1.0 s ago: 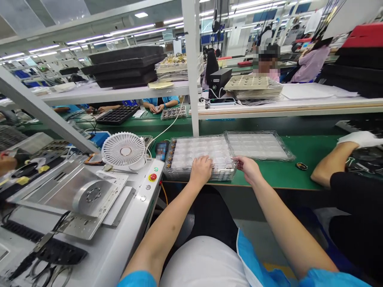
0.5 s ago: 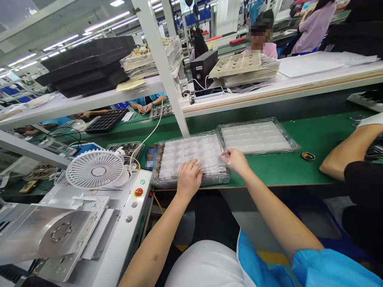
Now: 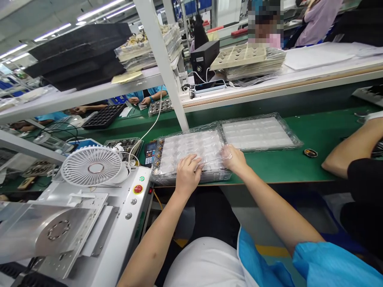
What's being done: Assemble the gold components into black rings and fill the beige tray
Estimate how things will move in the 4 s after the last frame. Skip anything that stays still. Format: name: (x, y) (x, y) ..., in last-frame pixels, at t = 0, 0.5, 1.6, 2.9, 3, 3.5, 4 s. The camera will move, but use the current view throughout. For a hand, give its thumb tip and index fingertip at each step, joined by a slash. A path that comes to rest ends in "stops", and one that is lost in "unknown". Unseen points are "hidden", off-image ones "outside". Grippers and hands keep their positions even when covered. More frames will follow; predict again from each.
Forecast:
clear plastic tray with white foam sheet: (191, 152) (190, 151) (191, 152) (268, 129) (266, 129) (258, 133) hidden
left hand: (201, 164)/(202, 160) (202, 166)/(202, 161) (200, 161)/(200, 157) (185, 236)/(187, 234) (185, 237)/(186, 235) (187, 239)/(188, 235) (189, 236)/(190, 234)
right hand: (222, 152)/(221, 153) (223, 146)/(221, 147) (218, 136)/(219, 140) (304, 126)/(300, 117) (300, 125)/(295, 117) (284, 125)/(287, 118) unknown

